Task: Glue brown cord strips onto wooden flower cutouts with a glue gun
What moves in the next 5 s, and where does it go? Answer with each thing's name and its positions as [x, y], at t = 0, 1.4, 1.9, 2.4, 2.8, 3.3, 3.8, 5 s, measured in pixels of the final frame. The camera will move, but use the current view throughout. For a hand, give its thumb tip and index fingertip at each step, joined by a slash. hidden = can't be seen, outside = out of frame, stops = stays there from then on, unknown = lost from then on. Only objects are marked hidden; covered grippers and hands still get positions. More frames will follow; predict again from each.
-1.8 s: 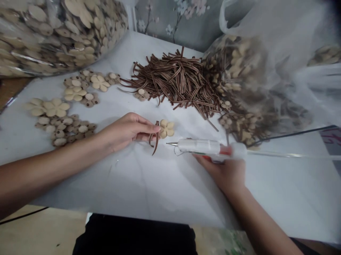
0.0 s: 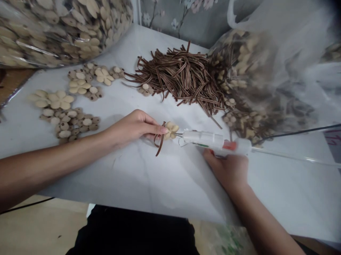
white hot glue gun: [218, 142] [231, 138] [232, 132] stops
beige wooden flower cutout: [170, 130] [167, 125] [169, 136] [171, 162] [172, 155] [167, 144] [163, 144] [158, 147]
brown cord strips: [160, 142] [152, 133] [153, 145] [150, 170] [153, 153] [148, 167] [142, 163] [142, 163]
left hand: [169, 130]/[165, 135] [161, 124]/[159, 128] [164, 135]/[161, 139] [166, 162]/[158, 165] [166, 150]/[158, 151] [161, 166]/[153, 168] [156, 162]/[146, 164] [157, 161]/[146, 164]
right hand: [206, 149]/[214, 160] [213, 143]/[218, 149] unknown

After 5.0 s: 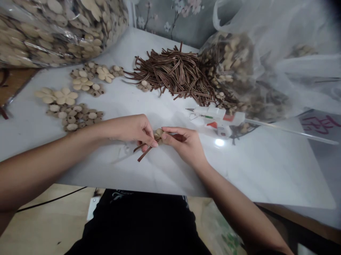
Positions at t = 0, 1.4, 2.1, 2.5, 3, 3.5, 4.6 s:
beige wooden flower cutout: [159, 135] [159, 136] [161, 139] [163, 139] [168, 135] [173, 128] [174, 128]
brown cord strips: [145, 149] [143, 151] [144, 151] [146, 150] [153, 141] [161, 129] [161, 129]
left hand: [159, 147]/[149, 151] [158, 148]/[148, 152] [157, 147]/[145, 152] [157, 144]/[148, 152] [164, 124]/[156, 120] [158, 135]/[156, 136] [157, 143]/[158, 143]
right hand: [162, 135]/[161, 129] [158, 139]/[160, 131] [160, 139]/[162, 131] [161, 140]/[163, 131] [167, 133]/[169, 126] [174, 127]/[177, 121] [175, 127]/[178, 121]

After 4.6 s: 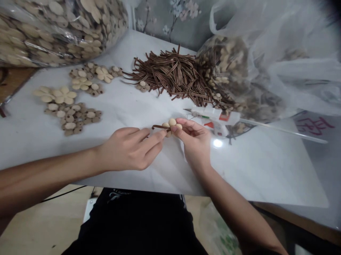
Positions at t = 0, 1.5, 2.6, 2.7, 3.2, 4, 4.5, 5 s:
brown cord strips: [158, 128] [160, 135] [158, 141] [158, 141] [156, 143] [156, 142] [158, 143] [160, 142]
left hand: [154, 142]/[156, 142] [165, 129]/[160, 132] [167, 129]/[165, 123] [166, 130]/[165, 124] [165, 128]/[165, 126] [165, 130]/[162, 126] [168, 130]/[162, 125] [167, 128]/[163, 126]
right hand: [172, 126]/[175, 120] [172, 128]/[176, 122] [170, 129]/[173, 122] [169, 130]/[172, 123] [167, 131]/[171, 123] [164, 137]/[166, 124] [163, 138]/[171, 117] [163, 137]/[172, 115]

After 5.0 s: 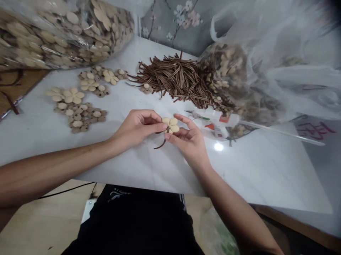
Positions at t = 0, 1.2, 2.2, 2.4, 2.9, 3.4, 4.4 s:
beige wooden flower cutout: [170, 126] [166, 123] [168, 123] [166, 119] [171, 148] stops
brown cord strips: [163, 141] [167, 145] [170, 143] [170, 136] [175, 132] stops
left hand: [169, 127]/[165, 126] [169, 126]/[165, 120] [169, 125]/[169, 124] [167, 126]/[166, 118] [158, 161]/[164, 145] [167, 170]/[178, 150] [163, 130]/[155, 137]
right hand: [165, 136]/[174, 116] [165, 137]/[171, 119] [167, 133]/[170, 124] [172, 133]/[175, 120] [195, 126]/[202, 108] [209, 136]/[207, 118] [174, 154]/[185, 141]

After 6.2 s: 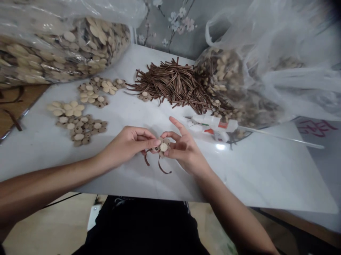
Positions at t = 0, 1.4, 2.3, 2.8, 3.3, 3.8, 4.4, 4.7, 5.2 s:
beige wooden flower cutout: [163, 147] [167, 141] [165, 144] [166, 144] [165, 145] [168, 139] [177, 138] [176, 131] [178, 137]
brown cord strips: [157, 161] [155, 139] [155, 142] [156, 139] [152, 145] [153, 138] [163, 139] [163, 127] [164, 138]
left hand: [161, 143]/[159, 144] [149, 141]/[156, 132] [160, 149]/[163, 152] [160, 142]/[159, 146] [152, 134]/[151, 138] [150, 118]/[148, 125] [146, 123]/[148, 116] [150, 126]/[150, 124] [152, 130]/[152, 127]
right hand: [164, 152]/[170, 118] [165, 143]/[162, 142] [165, 141]/[163, 141] [165, 145]/[163, 141] [164, 145]/[162, 143] [172, 139]/[169, 133] [177, 134]/[178, 136] [178, 131]/[176, 129] [177, 137]/[178, 133]

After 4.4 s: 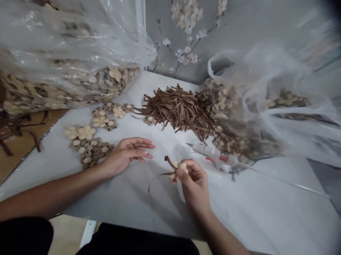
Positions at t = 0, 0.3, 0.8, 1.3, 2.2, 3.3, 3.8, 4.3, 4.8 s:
beige wooden flower cutout: [178, 171] [177, 163] [178, 169] [181, 170] [162, 171] [162, 171] [165, 180] [177, 176] [213, 163]
brown cord strips: [164, 170] [166, 157] [166, 169] [167, 167] [155, 172] [155, 172] [154, 173] [156, 146] [189, 186]
left hand: [150, 152]/[152, 143] [153, 154]/[153, 151] [155, 158]/[155, 154] [156, 161]/[152, 156] [156, 187]/[150, 179] [154, 185]/[156, 159] [135, 156]/[137, 154] [162, 163]/[175, 151] [191, 146]/[215, 71]
right hand: [177, 168]/[179, 168] [179, 164]/[177, 159] [177, 169]/[179, 165] [177, 168]/[180, 167] [161, 190]/[179, 157] [175, 185]/[207, 159] [170, 176]/[172, 164] [178, 166]/[175, 145] [203, 166]/[187, 126]

